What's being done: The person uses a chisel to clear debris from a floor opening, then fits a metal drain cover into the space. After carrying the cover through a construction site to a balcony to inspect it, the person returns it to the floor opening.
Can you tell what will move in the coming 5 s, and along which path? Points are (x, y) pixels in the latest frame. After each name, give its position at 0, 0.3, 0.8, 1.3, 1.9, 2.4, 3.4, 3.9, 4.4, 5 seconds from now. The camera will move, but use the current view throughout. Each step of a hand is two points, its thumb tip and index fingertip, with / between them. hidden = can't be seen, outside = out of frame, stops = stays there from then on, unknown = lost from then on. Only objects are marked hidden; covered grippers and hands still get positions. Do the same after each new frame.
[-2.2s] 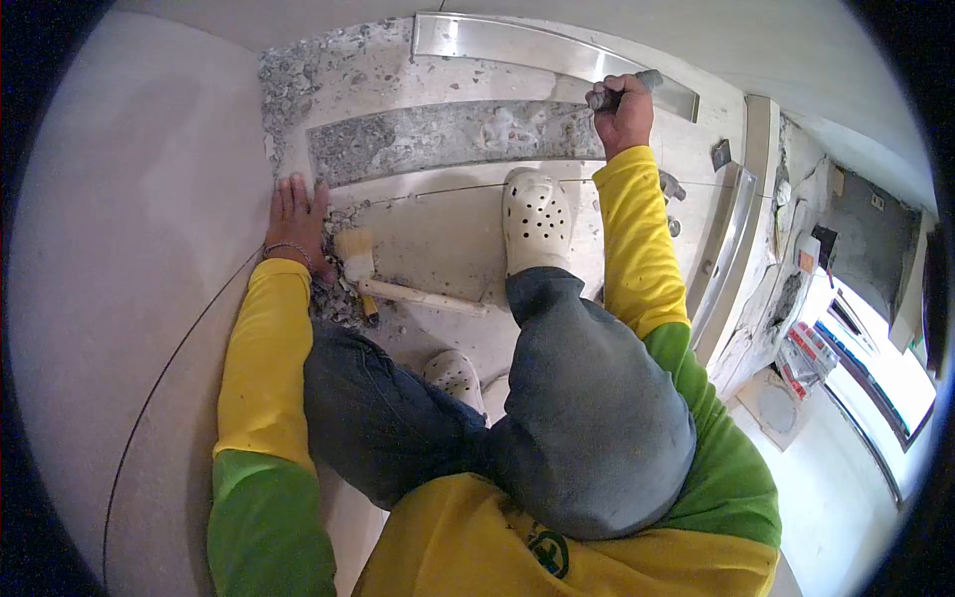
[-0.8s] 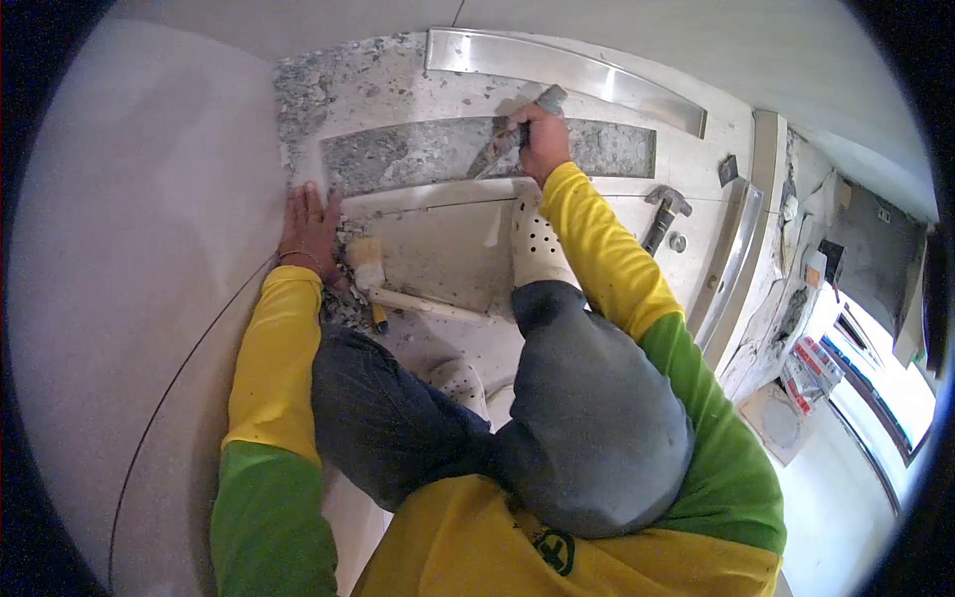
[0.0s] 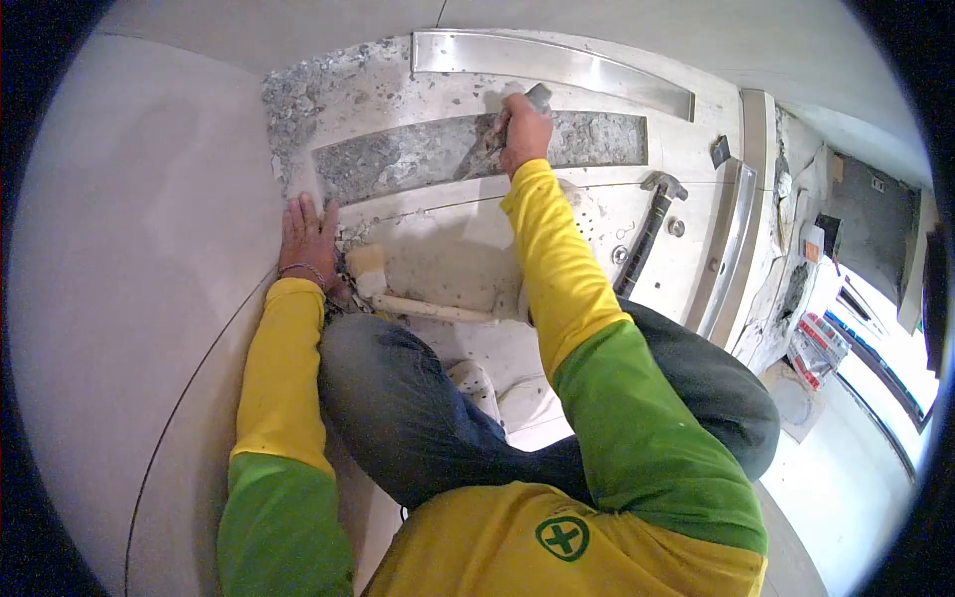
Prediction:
gray metal chisel: (507, 125) (517, 131) (531, 94) (492, 128) (488, 133) (537, 102) (519, 96) (450, 118) (507, 99) (463, 119)
right hand: (514, 94)/(512, 95) (524, 98)/(526, 103) (525, 68)/(518, 77) (499, 88)/(495, 94) (503, 94)/(499, 98) (535, 73)/(530, 80) (515, 65)/(510, 74) (453, 85)/(452, 86) (503, 70)/(493, 78) (481, 74)/(470, 80)

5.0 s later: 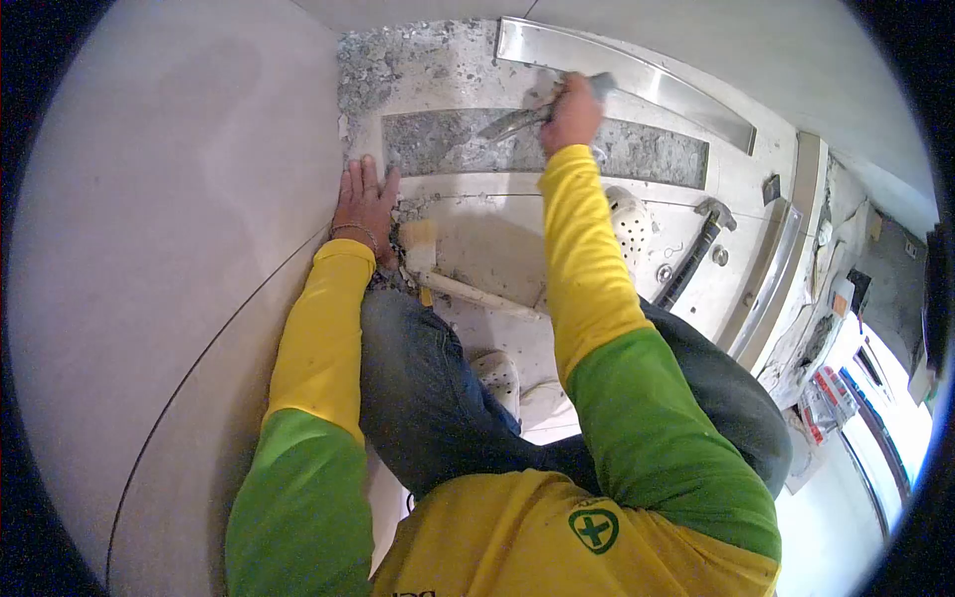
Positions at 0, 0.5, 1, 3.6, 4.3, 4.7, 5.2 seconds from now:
gray metal chisel: (543, 112) (524, 137) (528, 121) (502, 119) (715, 234) (659, 303) (643, 328)
right hand: (567, 72)/(555, 75) (526, 106)/(524, 108) (524, 111)/(525, 115) (511, 90)/(515, 81) (676, 208)/(691, 184) (641, 304)/(659, 297) (661, 149)/(675, 143)

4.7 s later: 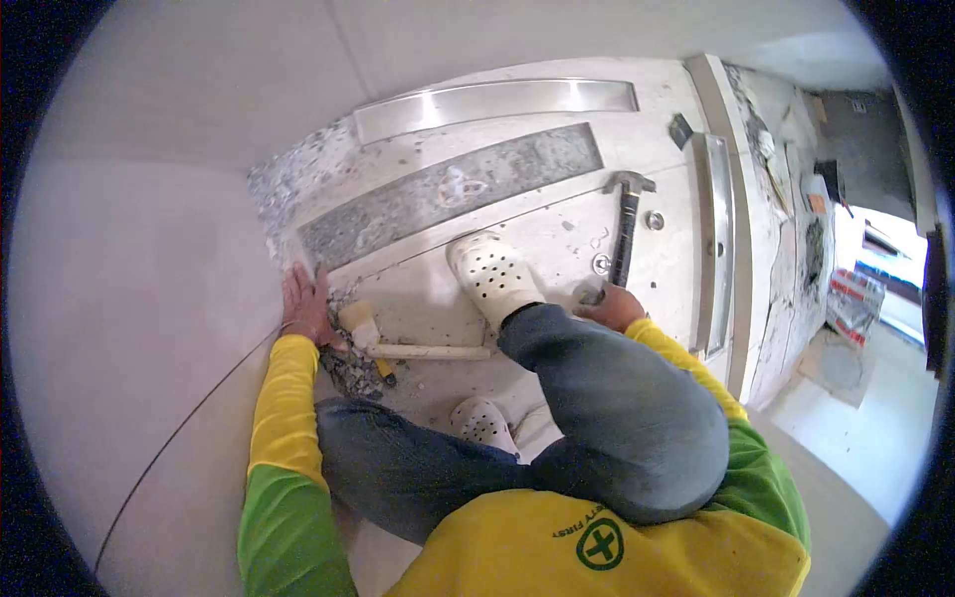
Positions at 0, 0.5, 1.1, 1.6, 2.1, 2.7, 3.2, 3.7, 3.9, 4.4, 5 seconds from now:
gray metal chisel: (594, 294) (593, 324) stops
long plain steel drain cover: (495, 100) (495, 100) (495, 100) (495, 99) (478, 167) (413, 247) (422, 259) (429, 262) (429, 251) (424, 211) (427, 187)
crumpled white plastic wad: (463, 187) (463, 187) (463, 187) (463, 187) (463, 187) (463, 187) (451, 188) (505, 116) (595, 86) (667, 72) (667, 72)
left hand: (339, 338)/(319, 260) (343, 339)/(321, 260) (396, 310)/(363, 261) (439, 333)/(424, 297) (409, 297)/(379, 262) (338, 252)/(354, 257) (340, 251)/(355, 252) (344, 249)/(361, 254) (337, 246)/(357, 248) (330, 235)/(345, 229) (353, 217)/(360, 219)
right hand: (579, 302)/(600, 288) (530, 153)/(543, 140) (542, 141)/(541, 124) (520, 100)/(510, 75) (513, 165)/(497, 136) (461, 267)/(439, 215) (463, 194)/(449, 180) (542, 111)/(538, 113) (609, 81)/(612, 82) (538, 196)/(515, 147) (545, 182)/(523, 137)

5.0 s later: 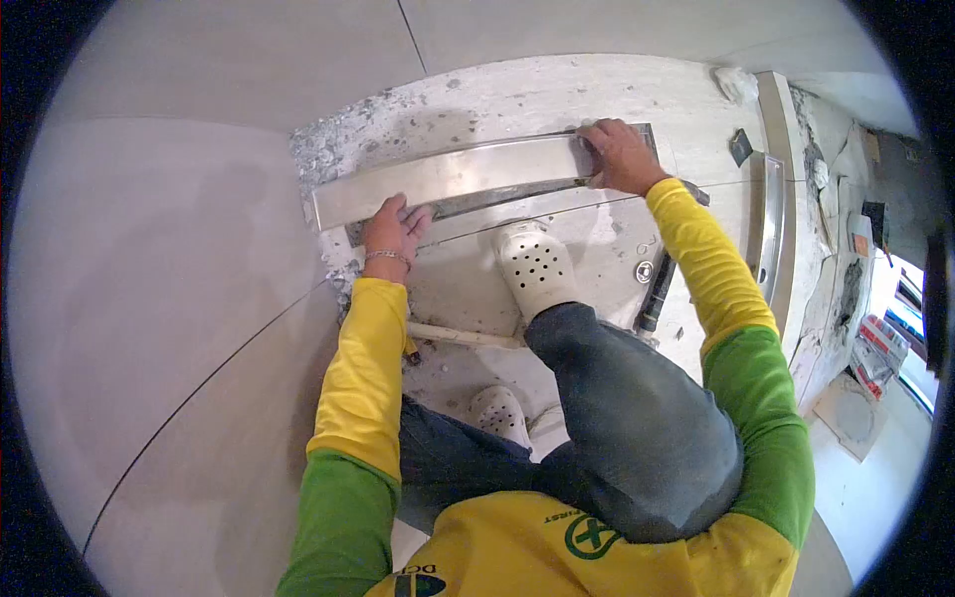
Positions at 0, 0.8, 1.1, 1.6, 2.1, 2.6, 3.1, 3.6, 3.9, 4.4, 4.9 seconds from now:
long plain steel drain cover: (477, 167) (503, 155) (537, 90) (529, 83) (517, 78) stops
steel drain tray with round outlet: (766, 266) (766, 266) (766, 266) (766, 266) (766, 266) (766, 250) (727, 206) (508, 178) stops
left hand: (396, 191)/(404, 193) (413, 181)/(424, 182) (436, 172)/(441, 172) (412, 178)/(418, 178) (419, 179)/(423, 179) (435, 191)/(439, 189) (463, 187)/(468, 183) (382, 189)/(397, 193) (401, 204)/(407, 206) (404, 212)/(411, 212) (402, 212)/(415, 223)
right hand: (600, 180)/(584, 130) (621, 174)/(617, 124) (653, 127)/(653, 83) (628, 94)/(620, 58) (710, 168)/(739, 155) (750, 306)/(755, 309) (755, 287)/(759, 284) (593, 175)/(586, 159) (584, 181)/(576, 165) (579, 189)/(577, 179) (582, 185)/(577, 178)

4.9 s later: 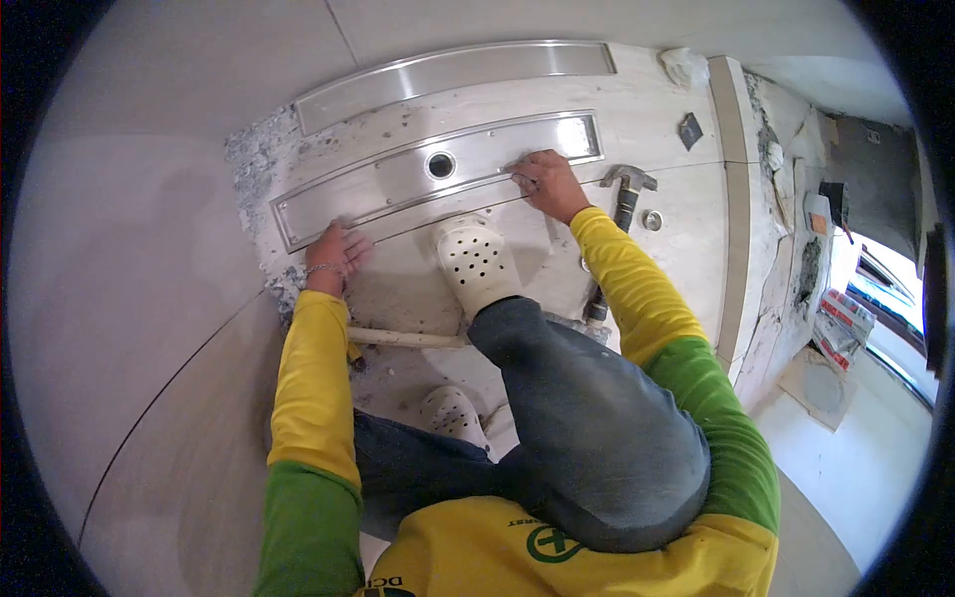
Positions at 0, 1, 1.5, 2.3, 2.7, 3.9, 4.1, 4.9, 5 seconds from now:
steel drain tray with round outlet: (439, 166) (472, 159) (481, 157) (457, 146) (442, 151) (418, 175) (406, 182) stops
left hand: (336, 214)/(350, 224) (345, 232)/(321, 171) stops
right hand: (519, 174)/(514, 168) (558, 169)/(583, 112) (568, 166)/(581, 110) (571, 164)/(572, 107) (570, 164)/(572, 107) (565, 165)/(572, 143) (551, 165)/(555, 150) (547, 165)/(551, 155) (543, 165)/(546, 153)

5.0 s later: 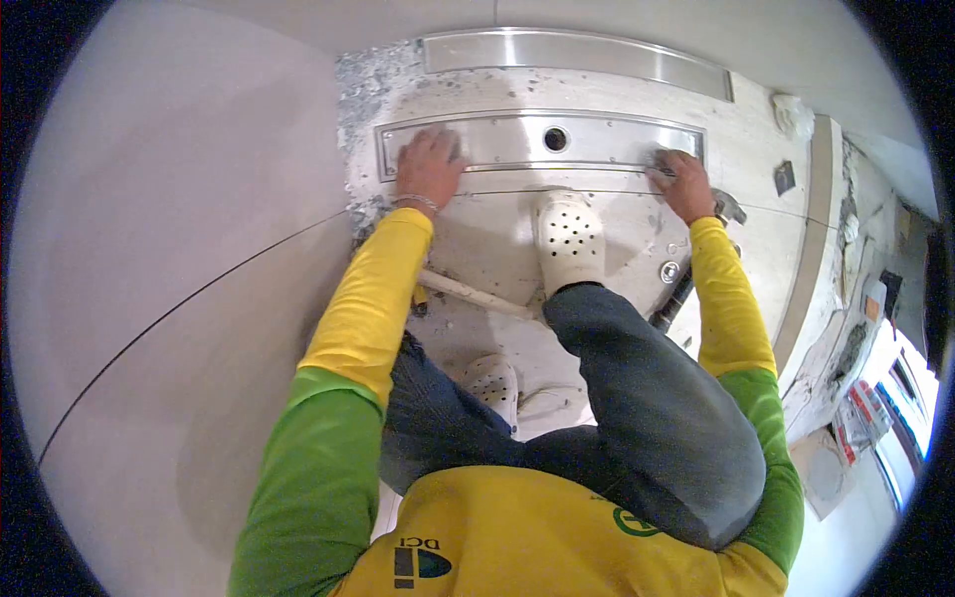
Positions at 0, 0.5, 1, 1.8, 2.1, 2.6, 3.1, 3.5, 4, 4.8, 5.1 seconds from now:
steel drain tray with round outlet: (552, 139) (555, 140) (557, 141) (563, 129) (564, 117) (561, 118) (561, 118) (562, 118) (561, 123) stops
left hand: (459, 160)/(457, 144) (463, 168)/(458, 163) (463, 170)/(455, 163) (456, 144)/(449, 138) (460, 116)/(452, 109) (464, 124)/(450, 112) (466, 129)/(449, 108) (466, 129)/(447, 107) (468, 136)/(448, 116) (468, 136)/(449, 119) (468, 138)/(450, 124)
right hand: (653, 168)/(658, 157) (651, 170)/(651, 160) (658, 173)/(656, 160) (674, 137)/(678, 131) (673, 118)/(674, 113) (672, 121)/(674, 115) (672, 121)/(674, 114) (672, 122)/(674, 115) (672, 130)/(674, 121) (662, 137)/(669, 122) (655, 141)/(665, 123)

